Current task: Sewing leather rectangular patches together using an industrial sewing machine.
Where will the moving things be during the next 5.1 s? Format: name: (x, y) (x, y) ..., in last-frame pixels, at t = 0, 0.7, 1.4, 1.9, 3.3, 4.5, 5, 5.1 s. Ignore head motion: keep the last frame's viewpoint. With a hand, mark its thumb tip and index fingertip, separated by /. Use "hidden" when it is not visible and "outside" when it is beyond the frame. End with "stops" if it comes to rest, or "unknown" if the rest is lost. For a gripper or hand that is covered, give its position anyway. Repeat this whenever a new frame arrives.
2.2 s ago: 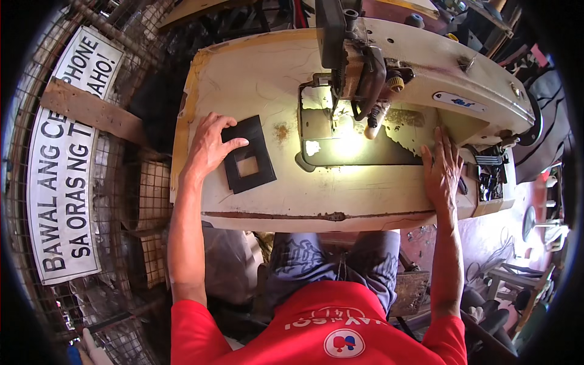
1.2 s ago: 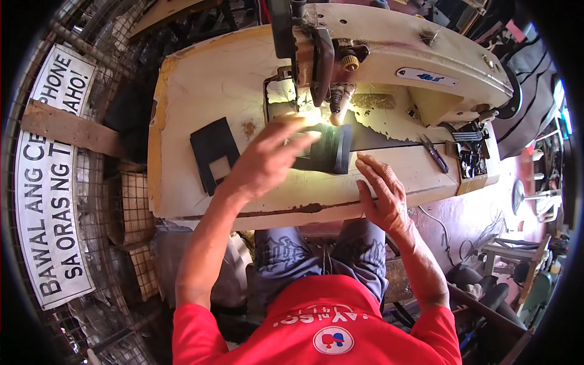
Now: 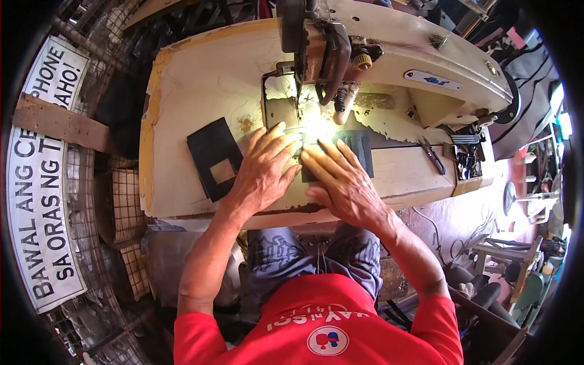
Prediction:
black leather wallet panel with window: (338, 155) (339, 157) (342, 154) (336, 156) (335, 156) (315, 131) (323, 130) (318, 130)
left hand: (296, 167)/(297, 142) (299, 153)/(300, 133) (299, 153)/(303, 131) (300, 146)/(298, 131) (303, 141)/(312, 130) (298, 145)/(293, 107) (302, 147)/(295, 111) (302, 148)/(294, 111)
right hand: (310, 194)/(308, 157) (395, 131)/(409, 112) (309, 175)/(308, 155) (409, 132)/(414, 118) (310, 209)/(315, 182) (329, 160)/(316, 139) (504, 107)/(516, 89) (514, 96)/(521, 82)

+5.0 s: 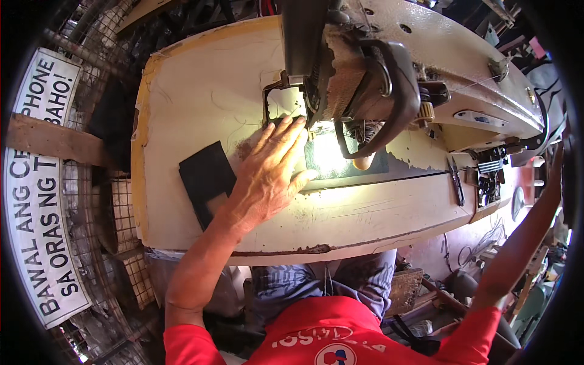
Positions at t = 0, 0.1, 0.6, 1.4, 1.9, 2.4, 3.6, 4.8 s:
black leather wallet panel with window: (331, 155) (326, 155) (328, 154) (326, 155) (321, 151) (315, 147) (311, 141) (304, 136)
sewing machine handwheel: (540, 132) (537, 125) (538, 118) (536, 120) (534, 127) (534, 127) (534, 127) (535, 122)
left hand: (308, 175)/(299, 133) (307, 176)/(298, 133) (309, 174)/(299, 135) (307, 179)/(298, 136) (301, 177)/(298, 150) (299, 170)/(296, 144) (298, 159)/(294, 135) (298, 151)/(298, 128)
right hand: (530, 134)/(542, 115) (535, 114)/(542, 100) (539, 108)/(534, 95) (532, 134)/(540, 122) (331, 214)/(329, 186) (320, 203)/(321, 169) (320, 191)/(321, 155) (527, 148)/(532, 135)

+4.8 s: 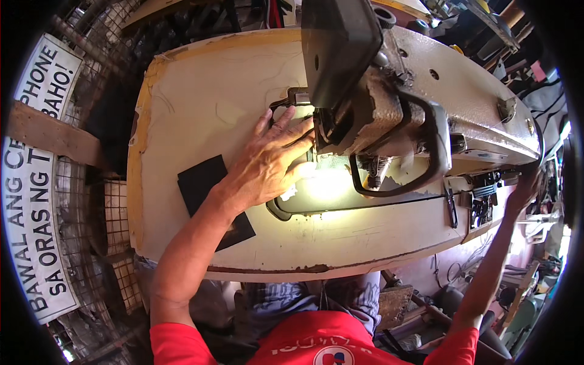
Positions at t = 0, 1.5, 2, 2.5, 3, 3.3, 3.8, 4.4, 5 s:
black leather wallet panel with window: (315, 151) (331, 188) (327, 189) (325, 188) (327, 181) (326, 178) (324, 173) (327, 169) (329, 169)
sewing machine handwheel: (537, 146) (538, 161) (538, 161) (538, 161) (538, 161) (538, 161) (538, 161) (538, 161) (539, 141)
left hand: (308, 166)/(308, 142) (300, 160)/(305, 134) (309, 199)/(306, 171) (309, 204)/(308, 175) (312, 206)/(308, 173) (313, 209)/(308, 178) (313, 209)/(306, 177) (311, 202)/(302, 172) (313, 200)/(308, 158)
right hand: (528, 170)/(533, 158) (340, 235)/(345, 204) (339, 237)/(342, 206) (339, 236)/(339, 209) (339, 233)/(338, 204) (338, 230)/(337, 201) (336, 221)/(337, 191) (457, 209)/(469, 182) (526, 109)/(522, 96)

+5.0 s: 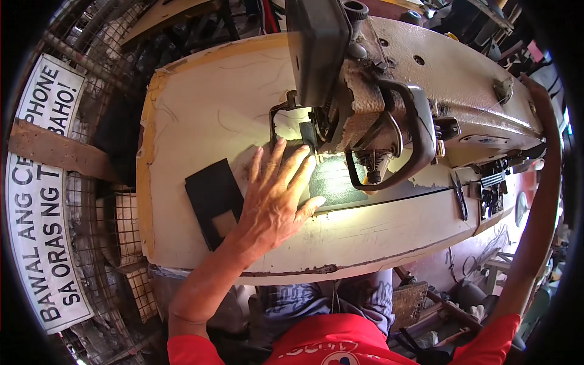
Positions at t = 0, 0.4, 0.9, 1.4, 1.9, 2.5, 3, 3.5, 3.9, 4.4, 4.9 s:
black leather wallet panel with window: (332, 169) (333, 170) (328, 169) (319, 176) (325, 180) (329, 174) (326, 174) (323, 167) (323, 160) (324, 155) (317, 155)
sewing machine handwheel: (542, 123) (545, 133) (538, 130) (542, 137) (542, 137) (542, 137) (542, 137) (542, 137) (542, 137) (542, 137) (541, 129)
left hand: (318, 201)/(311, 160) (318, 201)/(308, 163) (317, 196)/(303, 161) (298, 163)/(308, 121) (306, 194)/(308, 167) (308, 200)/(311, 175) (308, 201)/(309, 179) (308, 194)/(309, 171) (306, 190)/(306, 169) (305, 182)/(306, 159) (306, 179)/(306, 155)
right hand: (527, 92)/(521, 79) (543, 148)/(547, 134) (523, 160)/(531, 148) (365, 210)/(359, 187) (348, 215)/(341, 192) (342, 222)/(337, 197) (341, 224)/(336, 198) (339, 219)/(335, 188) (335, 217)/(333, 183) (355, 222)/(356, 190) (531, 93)/(529, 76)

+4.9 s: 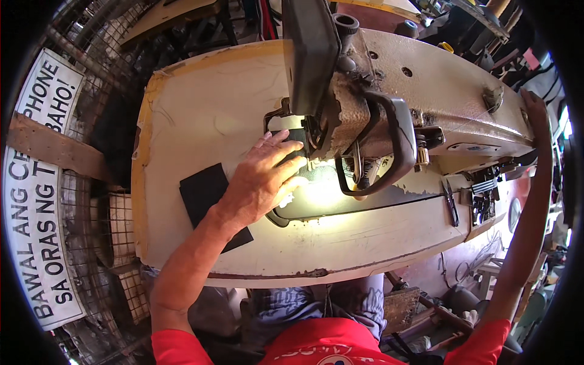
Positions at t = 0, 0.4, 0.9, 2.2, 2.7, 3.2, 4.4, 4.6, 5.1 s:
black leather wallet panel with window: (310, 162) (310, 158) (310, 156) (314, 158) (305, 153) (315, 164) (319, 175) (319, 174) (314, 171)
left hand: (299, 185)/(300, 162) (299, 181)/(301, 153) (299, 180)/(305, 152) (298, 175)/(303, 149) (279, 147)/(290, 125) (279, 166)/(279, 141) (299, 193)/(298, 160) (299, 194)/(298, 161) (301, 200)/(301, 163)
right hand: (525, 100)/(523, 84) (524, 107)/(520, 87) (533, 171)/(537, 157) (526, 153)/(533, 146) (363, 196)/(359, 181) (352, 194)/(351, 177) (330, 229)/(329, 205) (332, 228)/(331, 207) (330, 232)/(331, 207)

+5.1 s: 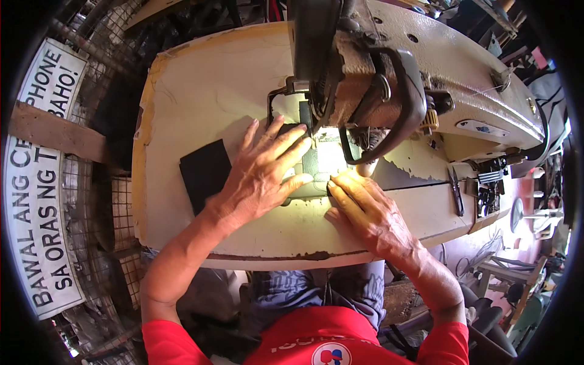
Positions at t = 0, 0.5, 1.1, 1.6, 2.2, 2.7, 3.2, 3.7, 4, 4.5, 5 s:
black leather wallet panel with window: (319, 151) (319, 140) (317, 139) (315, 132) (312, 128) (308, 123) (310, 122) (316, 124) (317, 136) (327, 154) (329, 160)
left hand: (304, 180)/(305, 141) (304, 173)/(303, 134) (304, 165)/(302, 129) (304, 157)/(301, 120) (301, 153)/(305, 124) (304, 154)/(307, 130) (306, 154)/(309, 129) (305, 148)/(312, 124) (298, 142)/(313, 106) (303, 134)/(312, 99) (310, 179)/(308, 144)
right hand: (333, 215)/(335, 188) (331, 207)/(335, 178) (331, 197)/(333, 170) (352, 207)/(357, 180) (533, 100)/(529, 84) (543, 119)/(544, 102) (549, 130)/(550, 114) (541, 143)/(546, 132) (536, 170)/(543, 162) (343, 197)/(341, 175) (340, 196)/(343, 175)

